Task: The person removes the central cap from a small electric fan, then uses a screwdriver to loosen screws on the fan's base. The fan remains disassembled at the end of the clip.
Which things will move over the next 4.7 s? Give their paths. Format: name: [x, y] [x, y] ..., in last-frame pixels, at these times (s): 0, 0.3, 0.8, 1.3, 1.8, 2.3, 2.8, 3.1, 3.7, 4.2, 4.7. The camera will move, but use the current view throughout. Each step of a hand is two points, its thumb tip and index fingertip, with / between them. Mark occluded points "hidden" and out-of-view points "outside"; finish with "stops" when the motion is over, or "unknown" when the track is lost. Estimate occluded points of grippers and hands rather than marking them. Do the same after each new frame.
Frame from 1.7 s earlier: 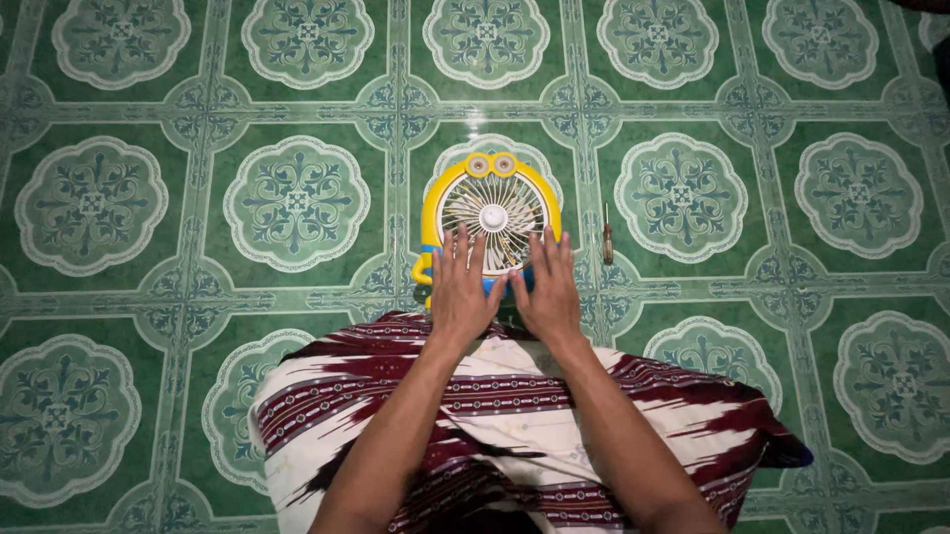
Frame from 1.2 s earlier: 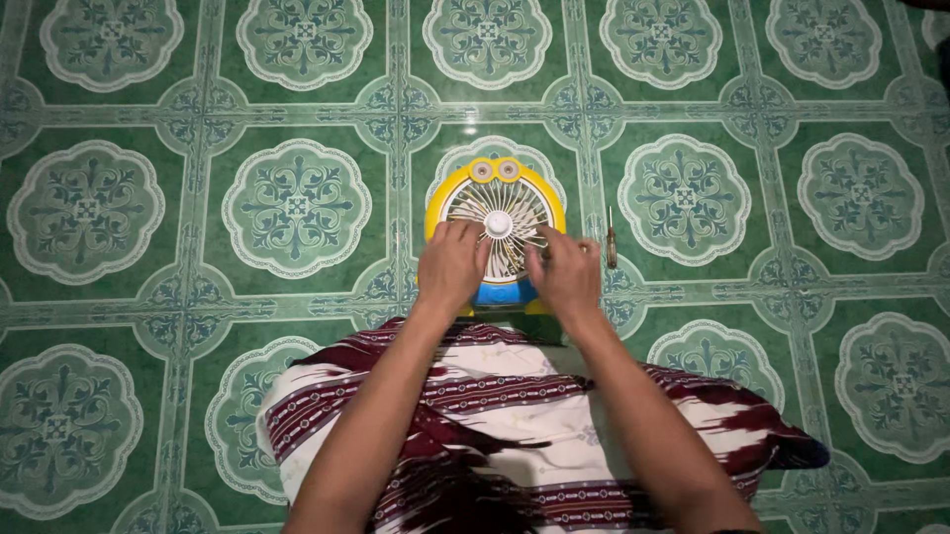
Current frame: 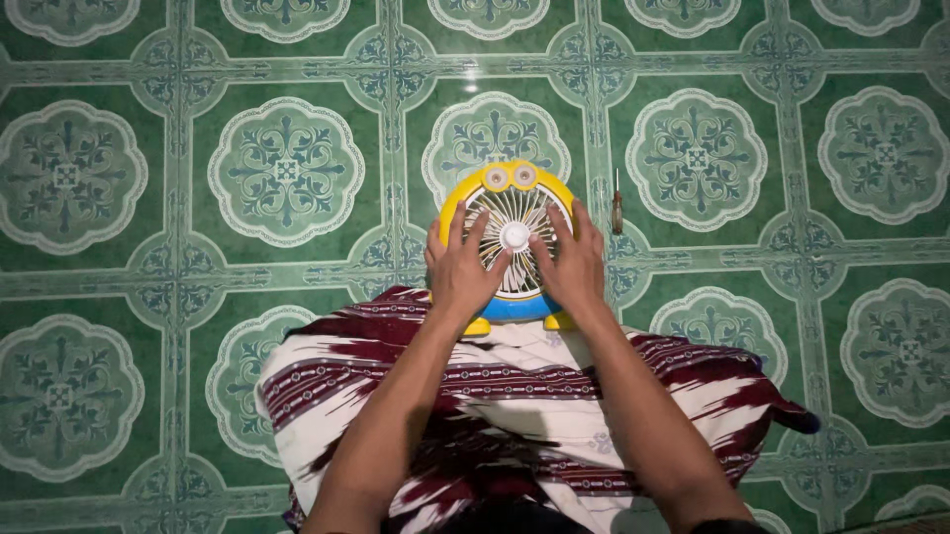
left hand: [509, 256]/[486, 213] [506, 254]/[503, 229] [504, 253]/[510, 232] [505, 252]/[502, 242] [502, 254]/[506, 234] [490, 250]/[463, 220] stops
right hand: [534, 241]/[550, 208] [514, 254]/[528, 234] [512, 257]/[524, 232] [526, 250]/[531, 226] [515, 257]/[530, 231] [508, 257]/[527, 235] [515, 255]/[531, 221] [512, 250]/[538, 237] [514, 254]/[532, 231] stops

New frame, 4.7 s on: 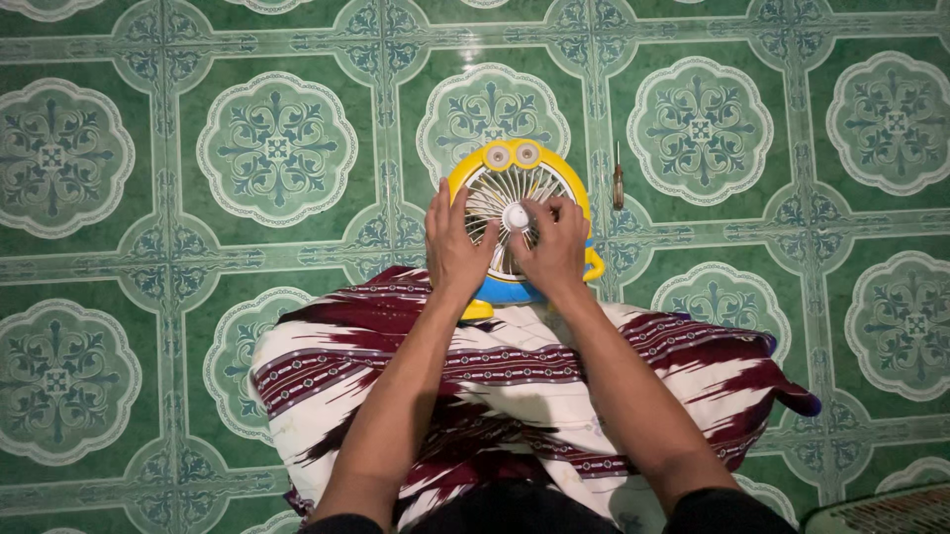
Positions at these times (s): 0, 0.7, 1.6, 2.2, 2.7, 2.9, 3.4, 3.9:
right hand: [513, 232]/[525, 202] [503, 230]/[536, 203] [514, 230]/[542, 188] [514, 233]/[541, 190] [509, 235]/[532, 200] [505, 233]/[526, 206] [512, 233]/[538, 185] [508, 232]/[533, 189]

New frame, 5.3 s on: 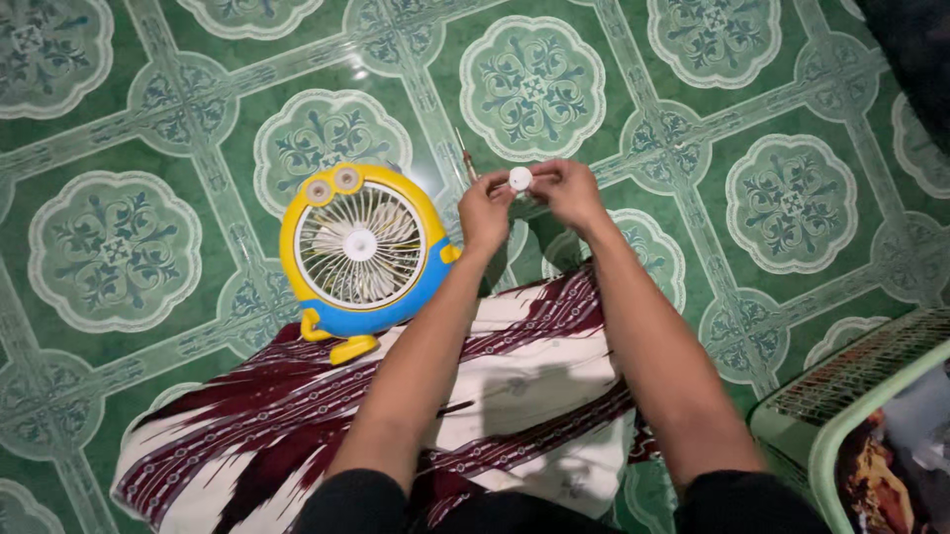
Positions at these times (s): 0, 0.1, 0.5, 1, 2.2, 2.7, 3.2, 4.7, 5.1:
yellow and blue Minion electric fan: [362, 251] [362, 251] [362, 251] [362, 251] [376, 240] [382, 238] [373, 237] [333, 216] [346, 215]
left hand: [512, 188]/[509, 173] [515, 190]/[511, 176] [511, 195]/[508, 182] [504, 195]/[496, 175] [327, 258]/[305, 241] [317, 251]/[312, 243] [332, 246]/[301, 238] [413, 240]/[331, 184] [383, 223]/[313, 188]
right hand: [530, 179]/[527, 170] [531, 181]/[525, 171] [534, 193]/[520, 178] [529, 187]/[523, 163] [423, 222]/[424, 195] [434, 222]/[427, 198] [424, 214]/[436, 191] [425, 195]/[392, 187] [400, 207]/[405, 184]

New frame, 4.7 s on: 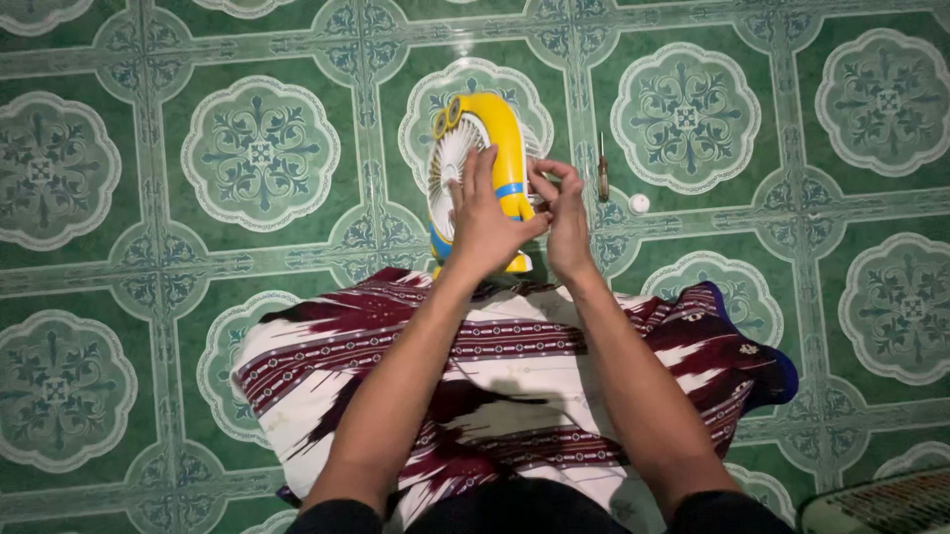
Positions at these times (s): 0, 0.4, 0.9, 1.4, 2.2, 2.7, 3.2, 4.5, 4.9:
yellow and blue Minion electric fan: [478, 178] [482, 181] [492, 177] [482, 179] [485, 194] [478, 206] [466, 200] [453, 197] [453, 197]
brown-handled screwdriver: [603, 172] [603, 172] [603, 172] [603, 172] [603, 172] [603, 172] [590, 163] [548, 265] [553, 264]
left hand: [547, 220]/[488, 147] [525, 196]/[471, 147] [501, 186]/[459, 137] [437, 201]/[419, 154] [429, 220]/[424, 193] [421, 196]/[385, 204] [509, 235]/[459, 173] [517, 296]/[515, 285] [514, 288]/[513, 257]
right hand: [580, 180]/[541, 165] [531, 187]/[540, 167] [547, 187]/[537, 166] [539, 181]/[532, 160] [513, 209]/[555, 166] [549, 195]/[548, 185] [584, 184]/[596, 154] [560, 265]/[562, 261] [552, 269]/[559, 256]

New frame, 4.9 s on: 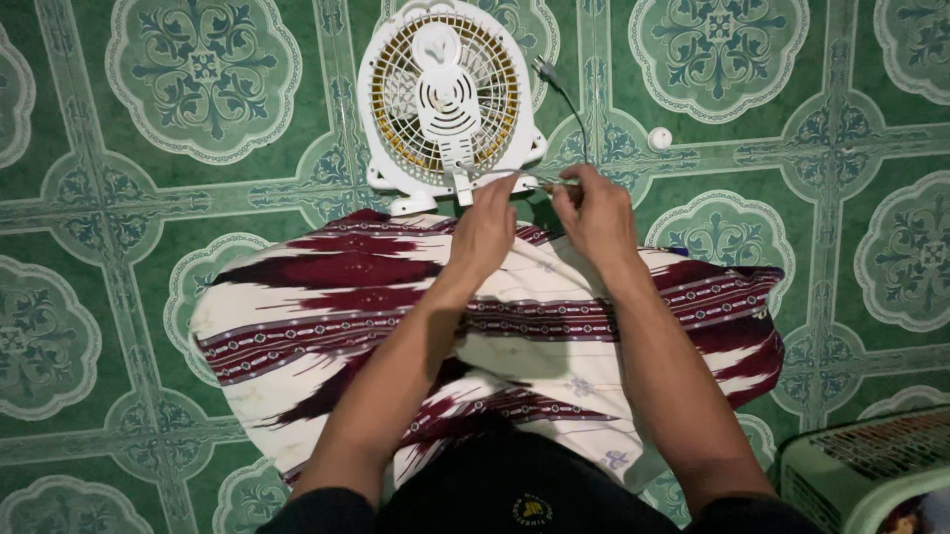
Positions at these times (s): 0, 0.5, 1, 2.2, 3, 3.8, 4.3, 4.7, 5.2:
brown-handled screwdriver: [558, 184] [547, 180] stops
left hand: [512, 209]/[512, 174] [516, 195]/[514, 172] [518, 193]/[518, 175] [519, 194]/[521, 174] [521, 195]/[523, 175] [521, 194]/[525, 175] [522, 194]/[524, 174] [526, 193]/[526, 174] [529, 201]/[540, 167]
right hand: [557, 190]/[566, 175] [541, 191]/[543, 162] [545, 193]/[539, 169] [542, 197]/[539, 172] [548, 192]/[544, 176] [538, 196]/[532, 178] [534, 186]/[539, 172] [548, 197]/[540, 182] [541, 196]/[542, 178]

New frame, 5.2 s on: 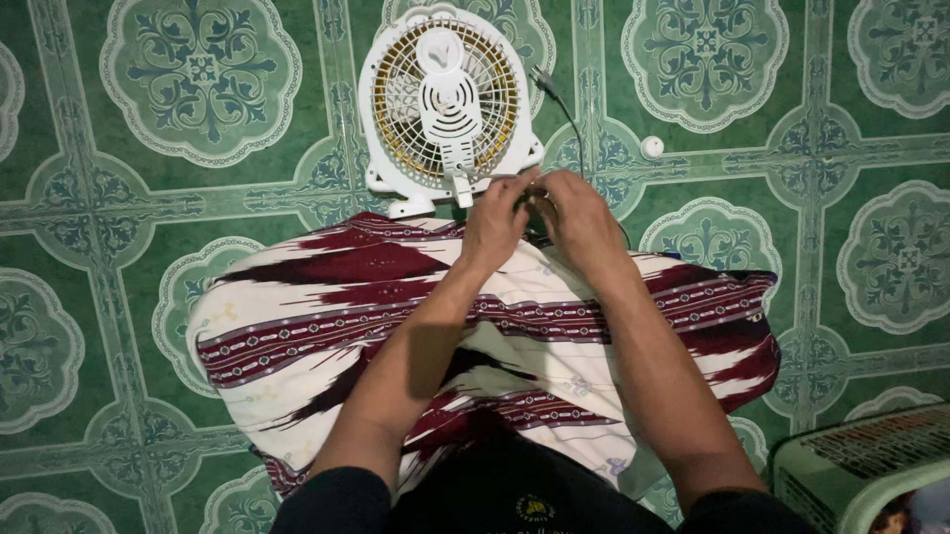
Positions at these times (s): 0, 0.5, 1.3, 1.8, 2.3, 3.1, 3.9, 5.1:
left hand: [524, 207]/[535, 173] [523, 203]/[533, 176] [453, 154]/[424, 137] [472, 162]/[429, 131] [472, 162]/[429, 129] [522, 198]/[529, 172] [523, 198]/[526, 174] [520, 197]/[526, 179]

